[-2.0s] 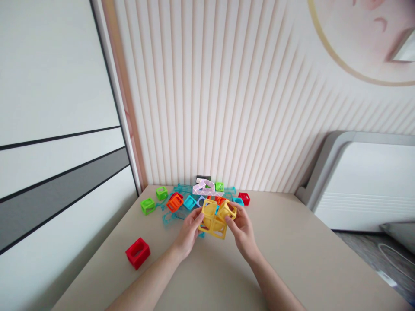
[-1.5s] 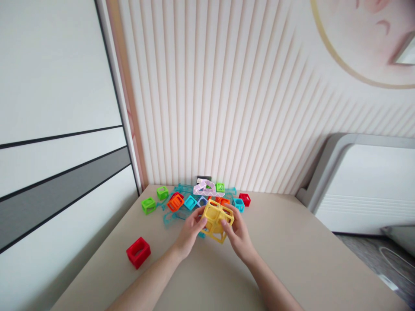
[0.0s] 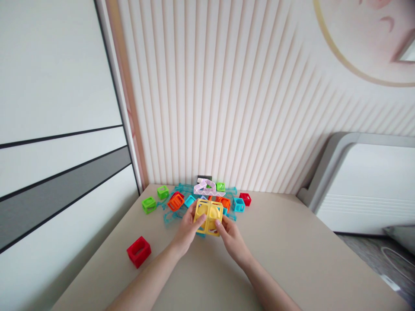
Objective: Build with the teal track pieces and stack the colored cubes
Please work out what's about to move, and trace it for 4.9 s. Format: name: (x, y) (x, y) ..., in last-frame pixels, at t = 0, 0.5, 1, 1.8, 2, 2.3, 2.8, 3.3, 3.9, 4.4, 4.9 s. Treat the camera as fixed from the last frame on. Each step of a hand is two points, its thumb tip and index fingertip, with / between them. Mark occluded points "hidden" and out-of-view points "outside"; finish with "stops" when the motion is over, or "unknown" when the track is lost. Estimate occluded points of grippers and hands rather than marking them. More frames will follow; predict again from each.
yellow cube assembly: (209, 217) (209, 218) (204, 213) (220, 218) (215, 213) (216, 221) (217, 222) (217, 216) (217, 218) (213, 211) (216, 215)
left hand: (205, 214)/(200, 200) (210, 220)/(205, 205) (205, 214)/(199, 203) (216, 230)/(212, 209) (212, 222)/(211, 211) (216, 231)/(215, 213) (218, 235)/(217, 216) (216, 228)/(215, 212) (216, 229)/(215, 214) (208, 216)/(207, 210) (217, 227)/(210, 213)
right hand: (217, 220)/(210, 215) (218, 221)/(212, 215) (216, 222)/(216, 208) (236, 211)/(231, 206) (226, 219)/(231, 202) (215, 234)/(219, 206) (220, 234)/(221, 205) (215, 228)/(227, 203) (219, 230)/(225, 203) (216, 225)/(226, 205) (216, 223)/(232, 203)

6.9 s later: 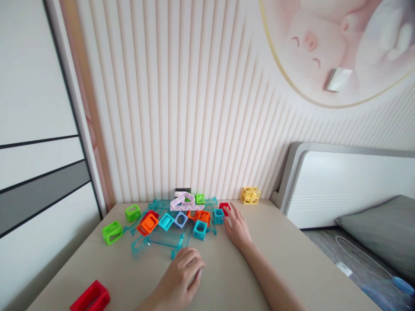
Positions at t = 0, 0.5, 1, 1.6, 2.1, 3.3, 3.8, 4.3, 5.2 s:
long red block: (91, 299) (91, 299) (91, 299) (91, 299) (91, 299) hidden (105, 299) (177, 235) (182, 236)
red cube: (224, 208) (228, 209) (231, 212) (232, 214) (232, 217) (232, 219) (233, 218) (212, 221) (199, 232)
left hand: (197, 268)/(206, 271) (194, 265)/(201, 269) (195, 265)/(201, 269) (194, 266)/(200, 270) (195, 264)/(201, 269) (132, 277)/(143, 253) (106, 303)/(128, 266) (182, 224)/(177, 215) (190, 238)/(183, 221)
right hand: (227, 218)/(223, 207) (226, 217)/(226, 208) (225, 218)/(227, 209) (225, 217)/(228, 210) (225, 217)/(228, 211) (226, 216)/(227, 214) (229, 212)/(230, 212) (219, 210)/(211, 207) (202, 235)/(203, 216)

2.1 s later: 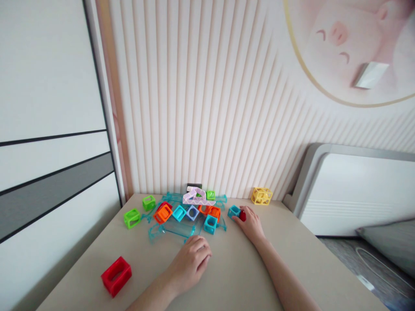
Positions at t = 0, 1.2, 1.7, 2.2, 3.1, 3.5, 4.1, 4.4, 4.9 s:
long red block: (116, 276) hidden (127, 273) (191, 225) (196, 226) (188, 226) (191, 225) (196, 226) (203, 235)
red cube: (243, 215) (241, 217) (243, 216) (223, 216) (211, 225) (203, 232) (209, 230) (215, 224) (221, 220)
left hand: (206, 255)/(212, 260) (150, 258)/(159, 238) (127, 278)/(145, 249) (195, 216)/(189, 208) (202, 229)/(196, 214) (188, 222)/(188, 215) (194, 225)/(190, 213) (202, 229)/(195, 216) (207, 240)/(205, 225)
right hand: (234, 215)/(238, 209) (236, 214)/(237, 212) (240, 210)/(240, 210) (231, 207)/(222, 203) (213, 229)/(214, 211) (207, 236)/(206, 216) (214, 223)/(208, 215) (222, 217)/(211, 222) (226, 217)/(214, 215)

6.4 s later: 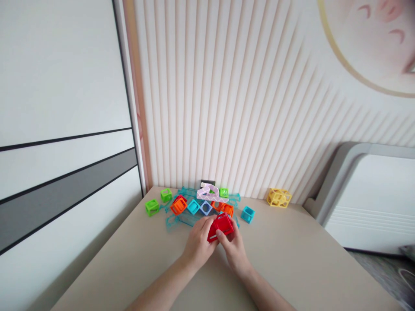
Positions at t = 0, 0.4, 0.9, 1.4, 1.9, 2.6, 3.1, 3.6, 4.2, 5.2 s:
long red block: (215, 231) (218, 224) (214, 227) (212, 230) (211, 230) (226, 220) (225, 217) (232, 221) (243, 218) (223, 224)
red cube: (226, 225) (232, 221) (229, 222) (226, 224) (225, 223) (242, 218) (240, 221) (246, 218) (256, 217) (237, 220)
red cube: (180, 198) (180, 198) (183, 200) (183, 199) (185, 189) (201, 201) (210, 213) (218, 224) (229, 216) (210, 231)
long orange block: (179, 206) (179, 206) (180, 207) (180, 206) (182, 202) (195, 219) (208, 236) (212, 241) (191, 231) (180, 231)
left hand: (216, 231)/(218, 215) (177, 202)/(176, 198) (182, 197)/(177, 202) (182, 199)/(182, 199) (184, 197)/(184, 194) (196, 218)/(201, 207) (207, 236)/(215, 225) (208, 250)/(214, 250) (195, 227)/(197, 224) (207, 236)/(213, 218)
right hand: (218, 230)/(222, 217) (225, 222)/(228, 213) (223, 224)/(224, 217) (220, 228)/(222, 217) (218, 228)/(220, 218) (237, 221)/(231, 216) (229, 223)/(230, 212) (228, 222)/(227, 219) (238, 214)/(239, 212) (221, 228)/(217, 221)

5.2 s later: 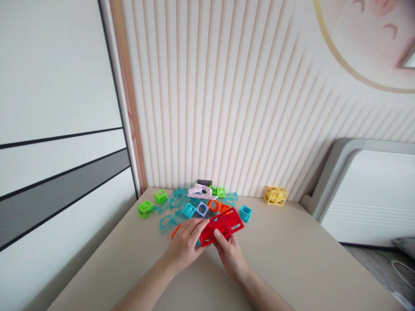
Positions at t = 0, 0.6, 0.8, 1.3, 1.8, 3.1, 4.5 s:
long red block: (220, 225) (215, 223) (214, 224) (212, 224) (210, 224) (279, 226) (309, 213)
red cube: (234, 220) (229, 220) (226, 215) (225, 215) (218, 211) (287, 210) (310, 200)
red cube: (206, 233) (201, 228) (202, 233) (200, 234) (202, 237) (278, 242) (313, 223)
left hand: (204, 238)/(209, 220) (198, 231)/(206, 217) (204, 243)/(206, 220) (203, 231)/(202, 215) (204, 228)/(203, 217) (271, 236)/(263, 223) (307, 226)/(293, 215)
right hand: (218, 229)/(214, 223) (216, 230)/(210, 224) (219, 227)/(210, 225) (215, 232)/(213, 222) (212, 235)/(211, 218) (277, 238)/(272, 217) (302, 226)/(304, 217)

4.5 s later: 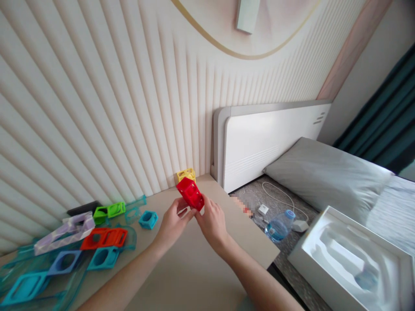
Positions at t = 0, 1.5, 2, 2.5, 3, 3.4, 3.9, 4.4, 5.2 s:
long red block: (192, 196) (200, 171) stops
red cube: (185, 187) (199, 165) stops
red cube: (198, 203) (199, 178) stops
joined pair of orange cubes: (105, 238) (105, 238) (105, 238) (108, 238) (103, 245) (99, 246) (108, 237) (101, 243) (120, 229)
left hand: (194, 208)/(188, 200) outside outside outside outside/(40, 310) outside outside outside/(75, 298) (85, 298)/(104, 267)
right hand: (196, 206)/(198, 196) (202, 185)/(208, 178) (110, 243)/(110, 232) (113, 251)/(115, 245) (106, 258)/(103, 254) (103, 261)/(90, 257) (116, 250)/(101, 240) (113, 254)/(90, 250) (116, 242)/(124, 222)

